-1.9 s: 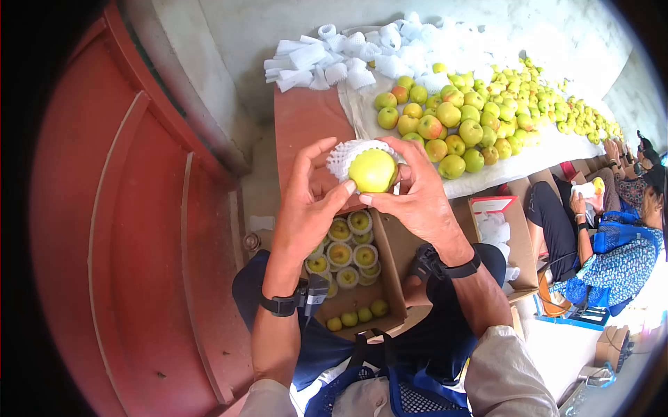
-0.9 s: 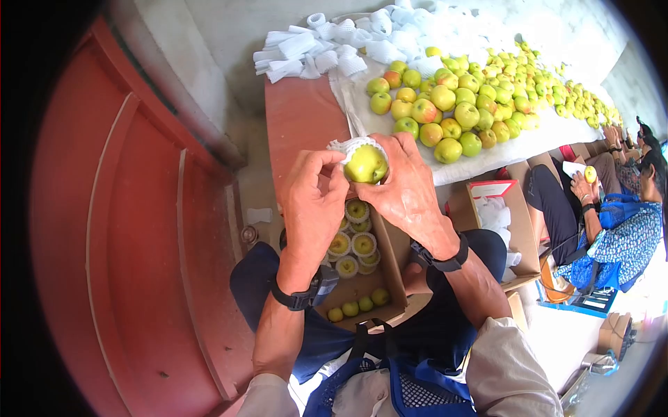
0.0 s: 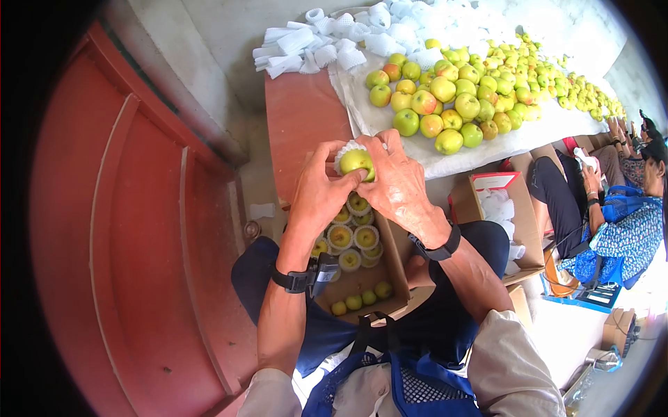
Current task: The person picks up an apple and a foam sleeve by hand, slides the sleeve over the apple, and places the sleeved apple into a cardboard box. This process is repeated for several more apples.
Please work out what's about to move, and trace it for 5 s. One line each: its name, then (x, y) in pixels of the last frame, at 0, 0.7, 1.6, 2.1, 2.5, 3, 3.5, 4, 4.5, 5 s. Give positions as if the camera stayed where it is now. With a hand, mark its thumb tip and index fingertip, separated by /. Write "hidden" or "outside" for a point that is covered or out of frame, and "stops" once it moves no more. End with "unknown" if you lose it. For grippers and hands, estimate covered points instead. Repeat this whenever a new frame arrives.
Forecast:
yellow-green apple: (356, 164) (356, 163) (360, 155) (361, 158) (362, 159) (363, 158) (367, 159) (370, 162) (382, 168) (382, 171)
white foam net sleeve: (349, 153) (352, 150) (360, 147) (360, 149) (361, 150) (363, 151) (366, 152) (369, 155) (380, 163) (381, 170)
left hand: (362, 173)/(345, 149) (358, 168)/(346, 145) (356, 159)/(341, 149) (359, 164)/(340, 148) (359, 166)/(339, 152) (359, 163)/(342, 154) (362, 163)/(347, 152) (365, 164)/(351, 153) (388, 182)/(367, 150) (393, 185)/(374, 166)
right hand: (369, 180)/(363, 142) (366, 180)/(362, 138) (373, 161)/(379, 141) (370, 167)/(379, 145) (371, 167)/(381, 146) (370, 163)/(379, 145) (376, 160)/(382, 143) (378, 163)/(383, 146) (390, 163)/(389, 148) (402, 153)/(396, 138)

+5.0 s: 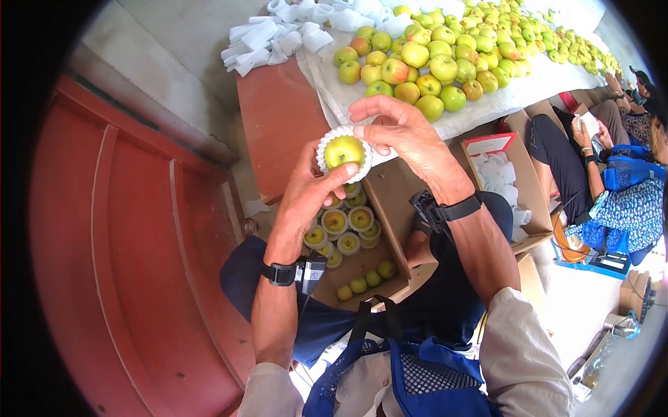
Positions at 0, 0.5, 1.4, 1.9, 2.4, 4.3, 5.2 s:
yellow-green apple: (343, 153) (333, 145) (343, 179) (342, 208) (317, 196) (312, 199) (312, 199)
white foam net sleeve: (342, 152) (327, 138) (336, 182) (339, 213) (312, 198) stops
left hand: (358, 166)/(340, 149) (345, 156)/(317, 129) (262, 150)/(246, 133) (199, 167)/(201, 156) (181, 173)/(185, 161) (188, 181)/(192, 170) (212, 141)/(215, 124)
right hand: (358, 131)/(353, 115) (337, 152)/(348, 129) (335, 192)/(336, 168) (337, 224)/(346, 199) (308, 207)/(316, 175) (317, 205)/(320, 181) (454, 197)/(450, 187)

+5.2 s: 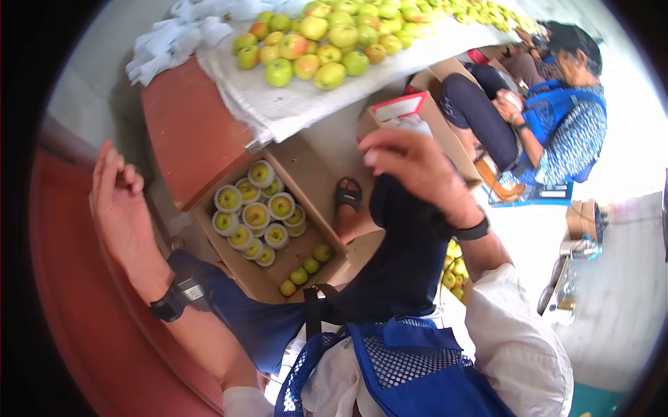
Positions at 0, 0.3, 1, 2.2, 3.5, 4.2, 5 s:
white foam net sleeve: hidden hidden (424, 172) (427, 93) (233, 163) (271, 176) (278, 194)
left hand: (110, 159)/(112, 140) (119, 154)/(119, 138) (134, 147)/(133, 134) (190, 146)/(201, 134) (212, 170)/(221, 165) (245, 189)/(248, 169) (261, 196)/(252, 167)
right hand: (372, 158)/(366, 149) (468, 150)/(462, 145) (419, 174)/(414, 169) (445, 122)/(439, 99) (271, 191)/(264, 160) (297, 180)/(276, 166) (299, 170)/(280, 177)

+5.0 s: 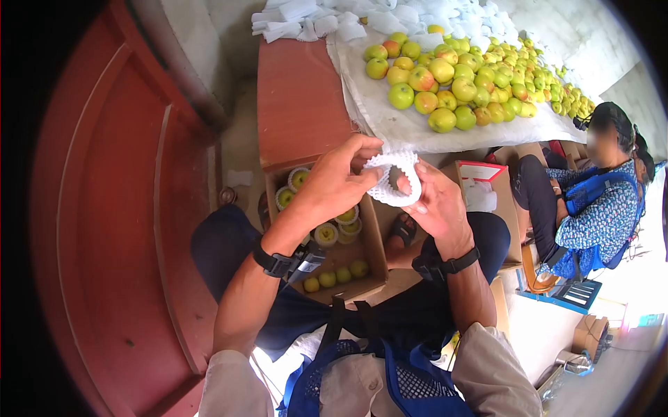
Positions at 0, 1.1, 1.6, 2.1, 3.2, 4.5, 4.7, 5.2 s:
white foam net sleeve: (392, 177) (403, 180) (371, 155) (328, 124) (302, 91) (291, 86) (290, 88) (311, 96)
yellow apple with a blemish: (311, 285) (311, 285) (311, 285) hidden (325, 210) (354, 175) (361, 160) (377, 109)
left hand: (378, 172)/(378, 147) (378, 145)/(400, 159) (313, 99)/(346, 93) (274, 92)/(304, 85) (259, 76)/(283, 69) (259, 74)/(280, 65) (260, 76)/(283, 67) (287, 82)/(303, 83)
right hand: (422, 164)/(401, 165) (422, 162)/(398, 162) (315, 264)/(316, 264) (314, 286)/(315, 283) (342, 208)/(318, 207) (370, 158)/(344, 164) (375, 158)/(347, 148) (383, 125)/(365, 95)

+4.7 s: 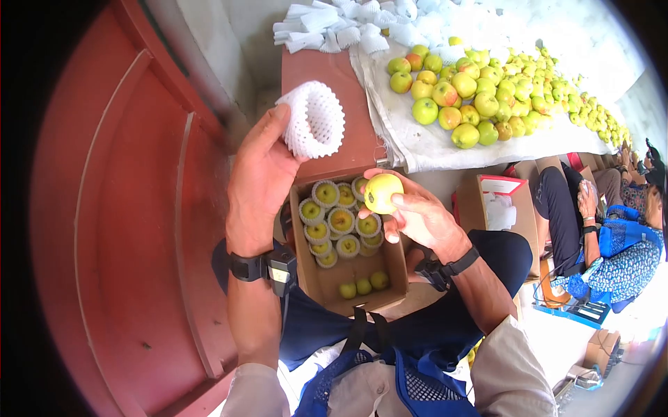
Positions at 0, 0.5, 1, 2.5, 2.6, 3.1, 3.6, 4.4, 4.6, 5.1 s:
white foam net sleeve: (311, 120) (332, 130) (357, 139) (384, 161) (385, 163) (384, 153) (387, 154) (388, 158) (388, 166) (370, 174)
yellow apple with a blemish: (383, 193) (400, 149) (408, 149) (402, 167) (401, 169) (401, 163) (393, 154) (391, 157) (391, 166) (377, 175)
left hand: (280, 108)/(303, 96) (308, 115)/(324, 114) (339, 124)/(354, 121) (377, 146)/(386, 147) (381, 148)/(387, 145) (397, 163)/(380, 133) (396, 153)/(380, 122) (393, 152)/(384, 131) (392, 159)/(385, 140) (383, 169)/(372, 149)
right hand: (397, 192)/(370, 177) (405, 168)/(388, 129) (429, 164)/(391, 123) (384, 198)/(396, 136) (385, 199)/(398, 132) (390, 183)/(412, 130) (418, 157)/(412, 137) (407, 177)/(412, 136) (394, 192)/(404, 138) (380, 193)/(380, 154)

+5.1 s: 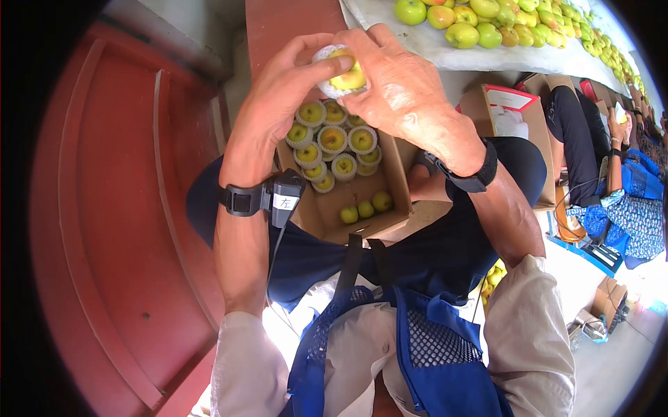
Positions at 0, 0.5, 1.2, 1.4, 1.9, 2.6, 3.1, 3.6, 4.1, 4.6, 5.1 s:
white foam net sleeve: (338, 72) (349, 91) (351, 146) (349, 138) (355, 141) (355, 141) (355, 141) hidden hidden hidden hidden
yellow apple with a blemish: (345, 71) (358, 90) (353, 145) (351, 135) (354, 139) (354, 139) (354, 139) hidden hidden hidden hidden
apple in a white foam sleeve: (352, 101) (352, 101) (352, 101) (352, 101) (337, 99) (332, 99) stops
left hand: (347, 58)/(337, 43) (278, 30)/(280, 32) (163, 51)/(177, 36) (149, 63)/(163, 43) (147, 67)/(161, 46) (143, 68)/(161, 48) (150, 67)/(166, 47) (170, 48)/(181, 33) outside outside (307, 19)/(318, 18)
right hand: (351, 91)/(343, 44) (358, 111)/(357, 68) (349, 160)/(355, 133) (347, 151)/(354, 124) (326, 113)/(341, 82) (325, 109)/(341, 79) (328, 112)/(343, 85) (328, 149)/(333, 140) (229, 349)/(192, 331) (266, 351)/(233, 344) (248, 324)/(220, 314)

